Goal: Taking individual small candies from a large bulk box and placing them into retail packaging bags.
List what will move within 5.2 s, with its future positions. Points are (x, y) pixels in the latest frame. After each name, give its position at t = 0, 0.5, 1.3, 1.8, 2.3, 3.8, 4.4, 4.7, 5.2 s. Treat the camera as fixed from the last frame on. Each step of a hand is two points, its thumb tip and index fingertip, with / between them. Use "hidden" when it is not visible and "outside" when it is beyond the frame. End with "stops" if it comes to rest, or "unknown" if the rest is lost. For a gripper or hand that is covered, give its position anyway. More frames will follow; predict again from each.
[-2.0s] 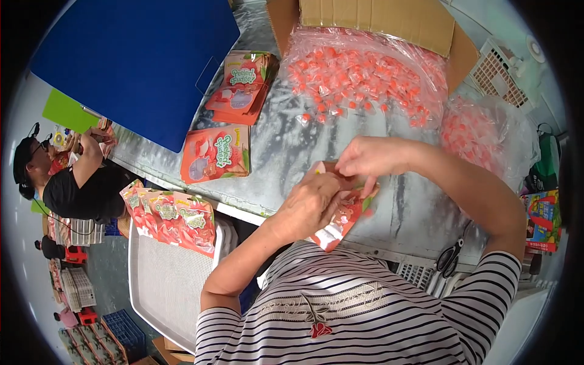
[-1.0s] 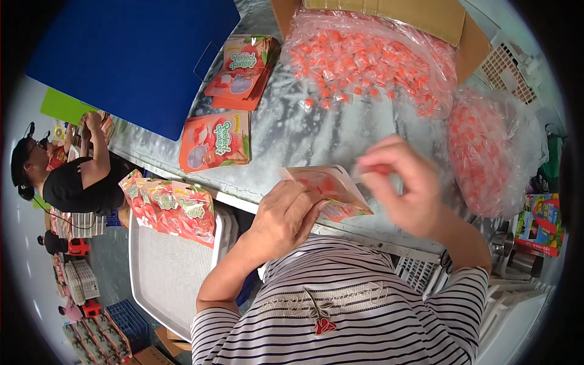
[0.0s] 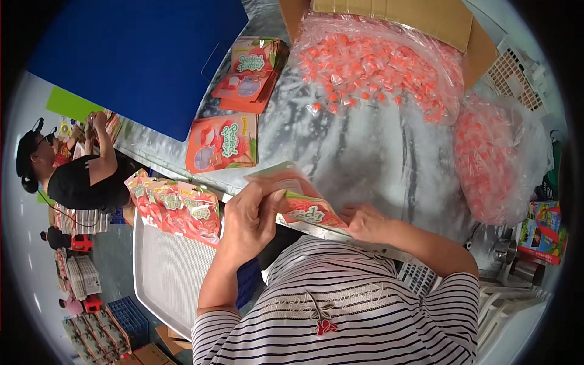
red Peeled Fudge pouch: (299, 201) (250, 200) (263, 196) (265, 200) (276, 199) (329, 178) (301, 201) (293, 200) (295, 208)
handful of wrapped red candies: hidden (337, 95) (359, 152) (361, 179) (346, 175) hidden hidden hidden hidden
handful of wrapped red candies: hidden hidden hidden hidden hidden hidden (390, 96) (379, 115) (369, 150)
left hand: (279, 192)/(279, 191) (239, 206)/(236, 211) (250, 202)/(247, 205) (248, 207)/(246, 208) (267, 208)/(263, 207) (343, 209)/(339, 205) (279, 207)/(275, 213) (269, 203)/(265, 210) (269, 205)/(266, 211)
right hand: (340, 229)/(334, 221) (308, 113)/(327, 92) (331, 170)/(337, 145) (394, 168)/(403, 147) (338, 197)/(338, 175) (336, 178)/(332, 151) (372, 107)/(378, 88) (358, 129)/(363, 107) (415, 139)/(405, 134)

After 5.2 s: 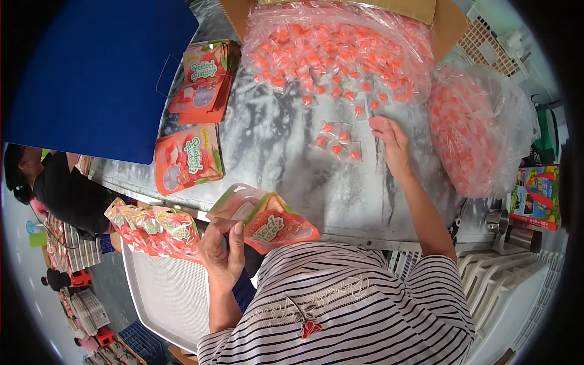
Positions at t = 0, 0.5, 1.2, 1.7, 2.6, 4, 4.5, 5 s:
red Peeled Fudge pouch: (265, 221) (262, 225) (276, 213) (312, 196) (294, 189) (295, 212) (298, 226) (295, 218)
handful of wrapped red candies: (338, 141) (339, 142) (344, 156) (329, 121) (307, 169) hidden hidden hidden
left hand: (237, 223)/(236, 228) (240, 228)/(237, 233) (270, 225)/(267, 226) (307, 209)/(295, 215) (299, 211)/(296, 205) (274, 226)/(265, 202) (268, 213)/(275, 210) (264, 204)/(272, 201)
right hand: (385, 123)/(374, 118) (355, 131)/(352, 119) (339, 158)/(335, 148) (339, 88)/(318, 92) (339, 196)/(333, 163) (329, 211)/(324, 202) (334, 194)/(329, 192) (322, 179)/(315, 178)

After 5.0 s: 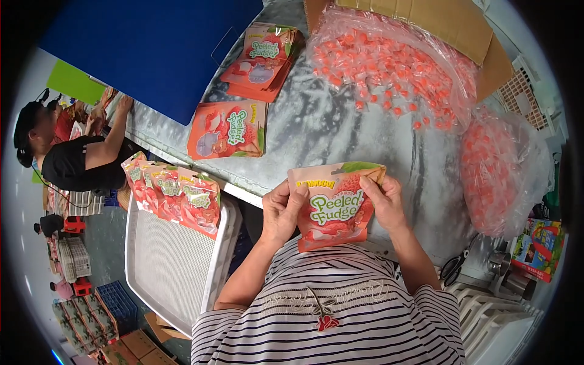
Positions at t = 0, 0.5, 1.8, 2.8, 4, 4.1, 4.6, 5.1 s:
red Peeled Fudge pouch: (335, 206) (334, 211) (256, 216) (195, 216) (195, 225) stops
red Peeled Fudge pouch: (227, 130) (227, 130) (227, 130) (236, 128) (311, 159) (323, 162) stops
red Peeled Fudge pouch: hidden hidden hidden hidden (285, 125) (296, 127) (302, 128) (224, 127)
left hand: (304, 188)/(311, 188) (317, 195)/(321, 197) (243, 189)/(253, 190) (207, 225)/(189, 221) (278, 154)/(270, 138) (283, 146)/(271, 131) (274, 135)/(259, 126) (249, 124)/(242, 105)
right hand: (361, 178)/(354, 176) (348, 188)/(339, 181) (288, 181)/(281, 176) (260, 137)/(278, 119) (348, 155)/(349, 150) (362, 162)/(361, 157) (367, 167)/(366, 162) (364, 170)/(368, 174)

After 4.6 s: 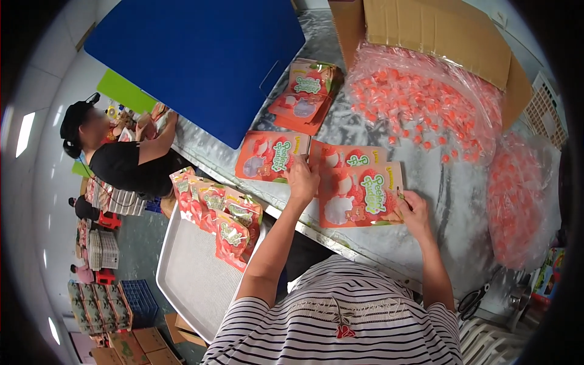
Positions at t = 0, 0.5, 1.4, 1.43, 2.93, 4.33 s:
red Peeled Fudge pouch: (361, 194) (359, 195) (359, 230) (360, 230) (351, 223) (353, 249)
red Peeled Fudge pouch: (342, 160) (271, 155) stops
left hand: (315, 165)/(303, 156) (294, 154)/(287, 137) (356, 248)/(380, 231) (355, 249)/(380, 232) (360, 250)/(364, 238) (348, 254)/(352, 242)
right hand: (399, 199)/(398, 195) (395, 202)/(399, 206) (375, 234)/(383, 243) (374, 235)/(380, 244) (379, 236)/(381, 233) (453, 194)/(450, 186)

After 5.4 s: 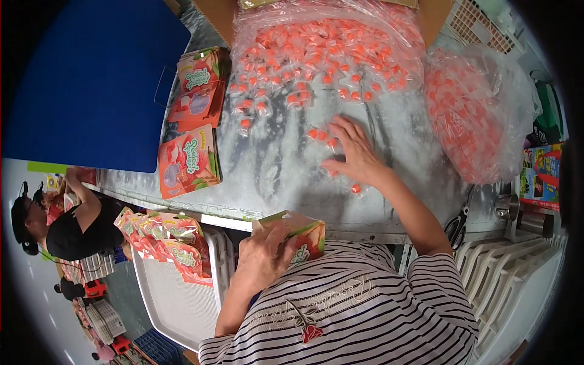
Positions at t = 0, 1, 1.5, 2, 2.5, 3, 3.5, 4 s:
red Peeled Fudge pouch: (297, 237) (295, 238) (294, 237) (289, 220) (300, 219) (301, 223) (291, 214) (270, 214)
handful of wrapped red candies: (338, 157) (335, 168) (345, 173) (350, 169) (313, 175) (299, 185) (314, 199) hidden
left hand: (290, 240)/(289, 226) (290, 241)/(284, 228) (286, 237)/(284, 226) (287, 227)/(281, 220) (300, 222)/(300, 211) (295, 231)/(302, 218) (299, 229)/(306, 215) (289, 242)/(292, 230)
right hand: (332, 153)/(333, 128) (329, 168)/(330, 149) (344, 188)/(353, 145) (346, 171)/(342, 162) (294, 191)/(296, 192) (289, 207)/(306, 203) (292, 196)/(299, 201) (287, 224)/(293, 219)

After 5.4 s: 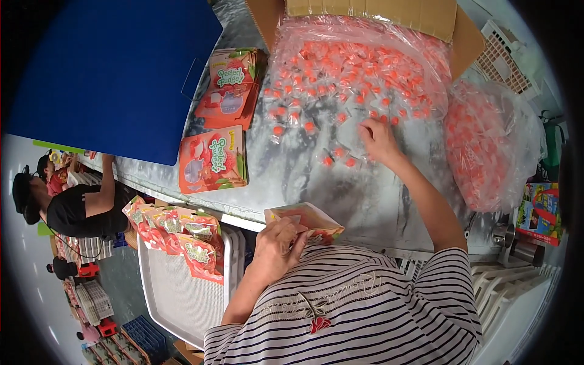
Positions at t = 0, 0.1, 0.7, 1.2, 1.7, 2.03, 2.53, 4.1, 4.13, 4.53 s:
red Peeled Fudge pouch: (308, 224) (308, 226) (306, 225) (307, 226) (305, 225) (303, 227) (303, 224) (283, 213) (283, 213) (283, 218)
right hand: (357, 129)/(359, 128) (350, 124)/(350, 117) (336, 158)/(332, 140) (352, 184)/(361, 147) (323, 180)/(322, 154) (307, 197)/(294, 187) (343, 176)/(360, 141) (303, 234)/(305, 210) (300, 244)/(303, 217) (303, 243)/(300, 227)

